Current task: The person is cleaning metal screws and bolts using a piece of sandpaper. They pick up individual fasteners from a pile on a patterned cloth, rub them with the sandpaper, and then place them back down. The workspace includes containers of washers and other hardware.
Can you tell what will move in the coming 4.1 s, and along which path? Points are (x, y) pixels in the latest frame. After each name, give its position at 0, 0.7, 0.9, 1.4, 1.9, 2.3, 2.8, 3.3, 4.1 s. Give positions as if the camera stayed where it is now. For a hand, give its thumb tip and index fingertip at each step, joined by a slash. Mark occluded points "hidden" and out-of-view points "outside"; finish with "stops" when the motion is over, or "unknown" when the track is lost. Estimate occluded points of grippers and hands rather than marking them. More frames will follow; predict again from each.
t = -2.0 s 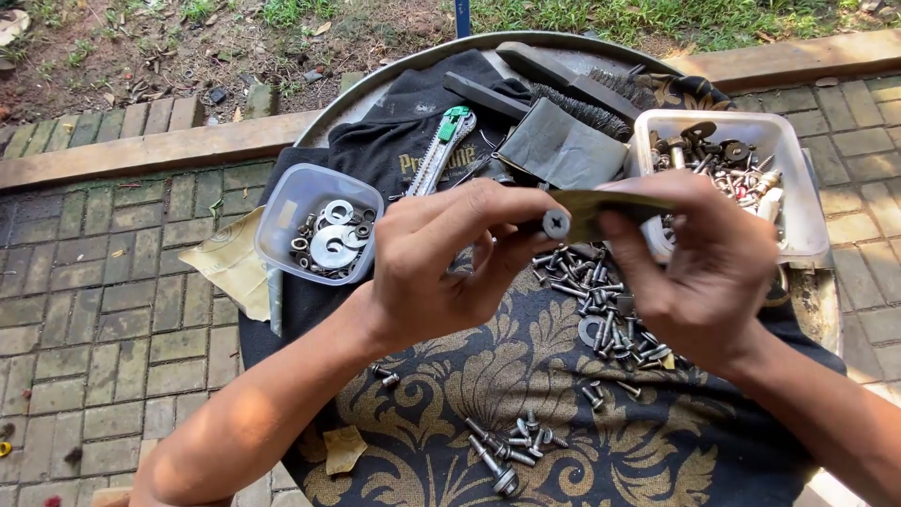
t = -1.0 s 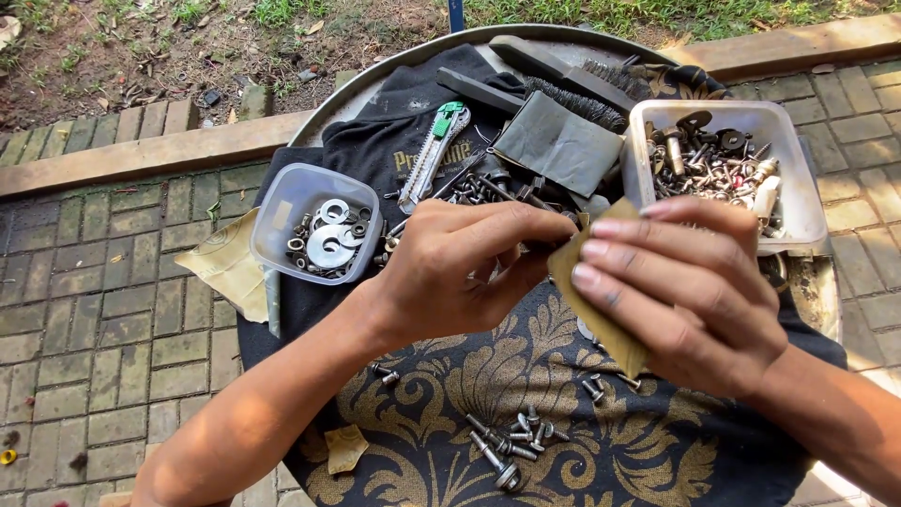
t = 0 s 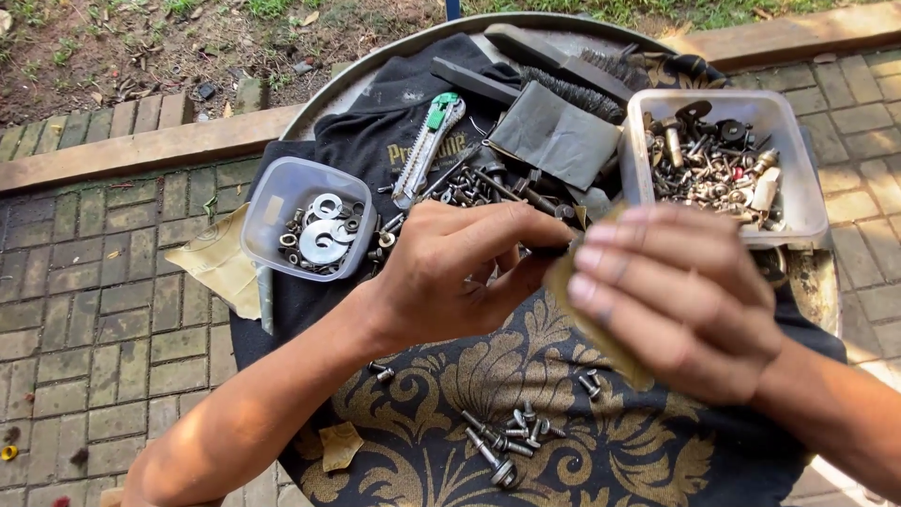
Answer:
yellow-brown sandpaper piece: (587, 299) (597, 274) (578, 300) (576, 312) (570, 324) (595, 280) (600, 280) (584, 291) (589, 280)
round cross-head screw: (576, 244) (576, 251) (576, 253) (577, 258) (577, 263) hidden hidden hidden hidden
left hand: (552, 251)/(564, 245) (566, 253)/(558, 256) (545, 249)/(560, 254) (557, 260)/(571, 257) (564, 268)/(563, 265) stops
right hand: (574, 304)/(581, 287) (565, 260)/(583, 252) (565, 310)/(571, 294) (571, 322)/(572, 313) (574, 339)/(563, 327) (574, 275)/(590, 266) (583, 279)/(594, 260) (575, 296)/(582, 280) (588, 305)/(582, 286)

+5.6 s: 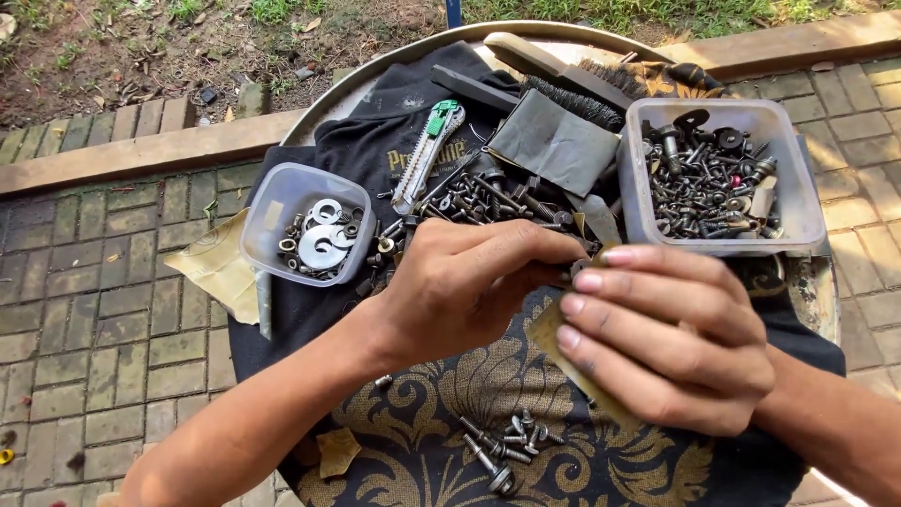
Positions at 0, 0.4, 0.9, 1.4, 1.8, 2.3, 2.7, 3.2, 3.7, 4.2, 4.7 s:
yellow-brown sandpaper piece: (570, 345) (595, 289) (579, 300) (571, 339) (608, 280) (592, 291) (588, 291) (606, 280) (597, 286) (574, 308) (570, 329)
left hand: (546, 258)/(571, 255) (543, 256)/(567, 246) (540, 259)/(570, 250) (552, 267)/(561, 253) (564, 268)/(567, 252) (546, 262)/(562, 254) (544, 264)/(563, 255) (561, 268)/(565, 255) (552, 268)/(563, 253) (542, 262)/(566, 261) (552, 267)/(570, 267)
right hand: (584, 351)/(565, 340) (585, 294)/(586, 275) (577, 329)/(577, 299) (584, 353)/(563, 335) (607, 298)/(599, 264) (583, 316)/(582, 290) (582, 319)/(584, 286) (592, 292)/(596, 268) (586, 298)/(589, 278) (592, 331)/(581, 304) (579, 346)/(571, 327)

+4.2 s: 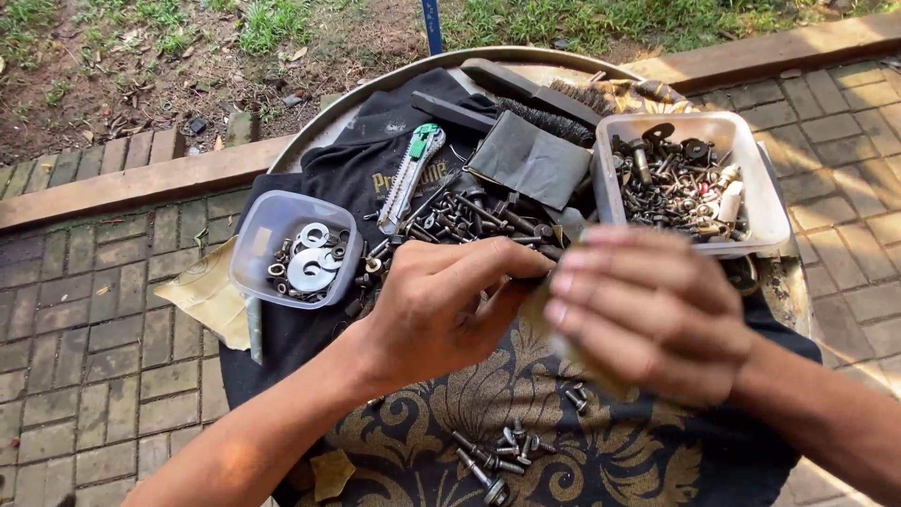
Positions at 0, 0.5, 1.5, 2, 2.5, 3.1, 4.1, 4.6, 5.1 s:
yellow-brown sandpaper piece: (552, 317) (550, 338) (559, 348) (557, 354) (590, 289) (610, 293) (578, 309) (567, 299) (578, 289)
round cross-head screw: hidden hidden (555, 279) (556, 283) (543, 237) (547, 260) (542, 242) (539, 232) (543, 229)
left hand: (521, 275)/(543, 273) (530, 279)/(546, 278) (537, 281)/(545, 275) (540, 287)/(547, 279) (533, 262)/(539, 254) (531, 262)/(539, 252) (535, 258)/(530, 250) (522, 242)/(525, 233) (526, 232)/(530, 226)
right hand: (570, 338)/(558, 312) (559, 354)/(550, 336) (573, 356)/(557, 341) (576, 362)/(554, 345) (563, 280)/(564, 259) (580, 289)/(576, 254) (572, 283)/(554, 270) (563, 271)/(541, 260) (554, 270)/(548, 243)

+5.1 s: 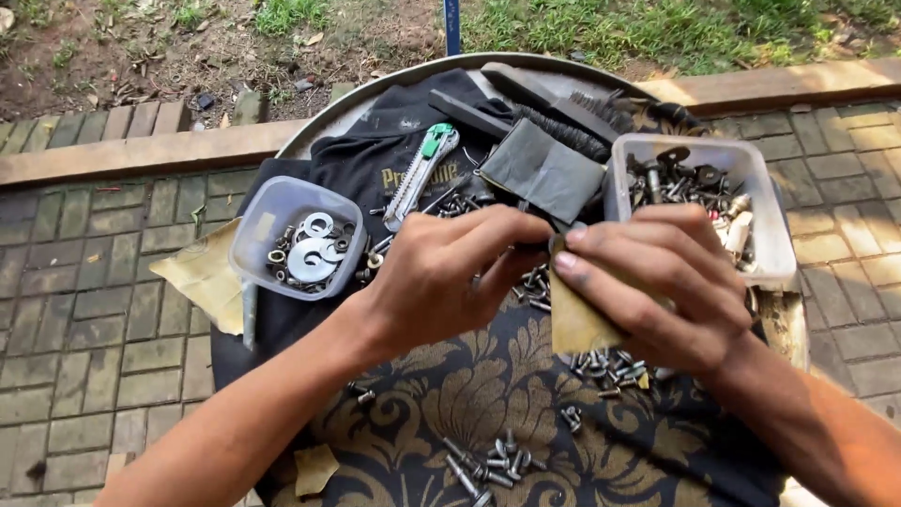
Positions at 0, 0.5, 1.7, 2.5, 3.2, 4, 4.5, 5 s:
yellow-brown sandpaper piece: (581, 306) (544, 256) (556, 307) (556, 307) (504, 308) (596, 188) (563, 213) (538, 237)
round cross-head screw: (555, 244) hidden hidden hidden (510, 209) (552, 195) hidden hidden
left hand: (537, 244)/(542, 240) (516, 225)/(524, 219) (527, 259)/(529, 239) (526, 259)/(529, 237) (511, 220)/(496, 205) (558, 216)/(547, 191) (537, 228)/(541, 201) (522, 230)/(530, 208)
right hand: (563, 287)/(560, 259) (551, 275)/(541, 245) outside outside (530, 327)/(530, 324) (578, 210)/(621, 177) (579, 216)/(578, 201) (551, 256)/(534, 239)

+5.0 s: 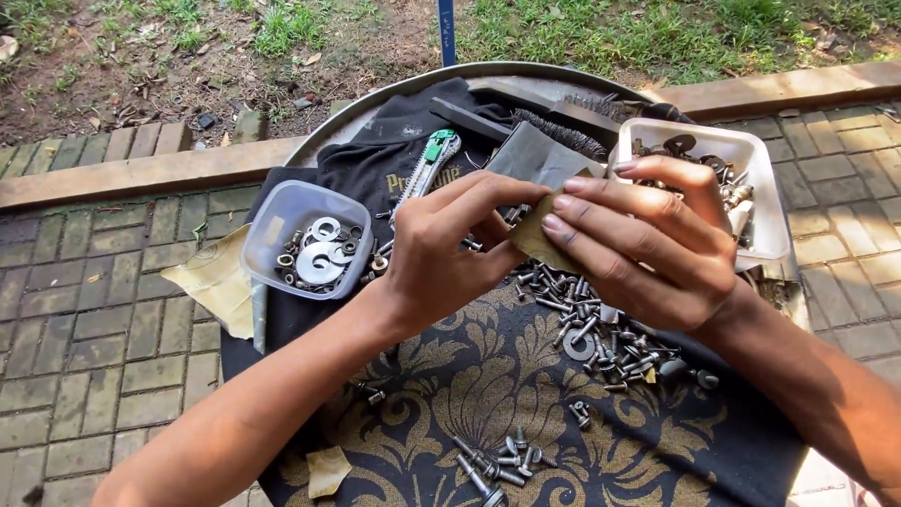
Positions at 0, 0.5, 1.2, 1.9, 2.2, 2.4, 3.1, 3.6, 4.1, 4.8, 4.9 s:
yellow-brown sandpaper piece: (546, 230) (545, 240) (548, 268) (564, 237) (557, 240) (551, 244) (541, 272) (554, 241) (554, 242) (536, 274) (538, 264)
left hand: (530, 224)/(538, 201) (519, 228)/(534, 212) (544, 225)/(545, 215) (552, 233)/(548, 221) (551, 235)/(548, 221) (552, 235)/(546, 223) (551, 240)/(547, 229) (552, 238)/(546, 226) (552, 243)/(545, 228) (547, 238)/(542, 228) (551, 245)/(546, 231)
right hand: (562, 244)/(544, 229) (571, 250)/(548, 238) (565, 283)/(544, 269) (564, 243)/(563, 228) (556, 246)/(563, 231) (553, 248)/(560, 234) (555, 273)/(551, 260) (560, 239)/(561, 226) (556, 243)/(562, 232) (552, 285)/(549, 268) (551, 261)/(556, 257)

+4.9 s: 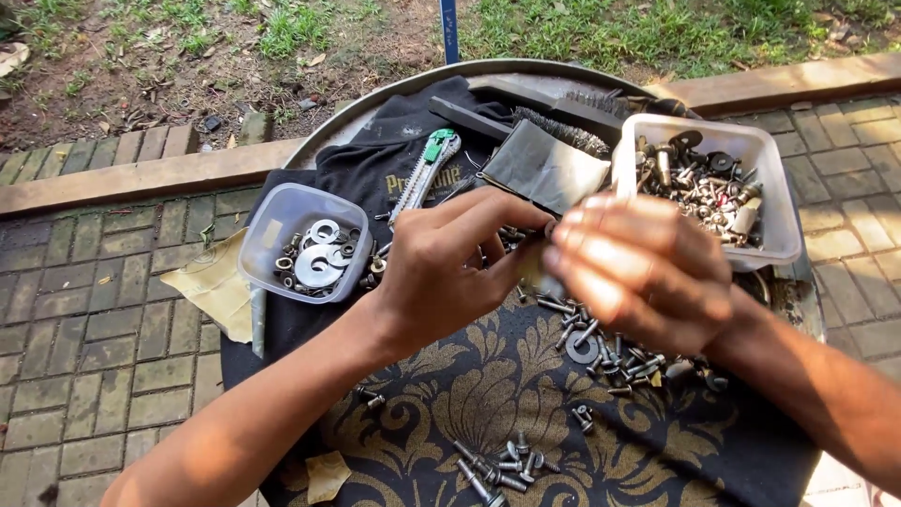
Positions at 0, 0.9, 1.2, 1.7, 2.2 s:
yellow-brown sandpaper piece: (536, 266) (552, 239) (543, 254) (548, 247) (541, 257)
right hand: (548, 264)/(553, 260) (582, 249)/(556, 229) (572, 253)/(555, 242) (569, 246)/(558, 237) (558, 256)/(553, 244)

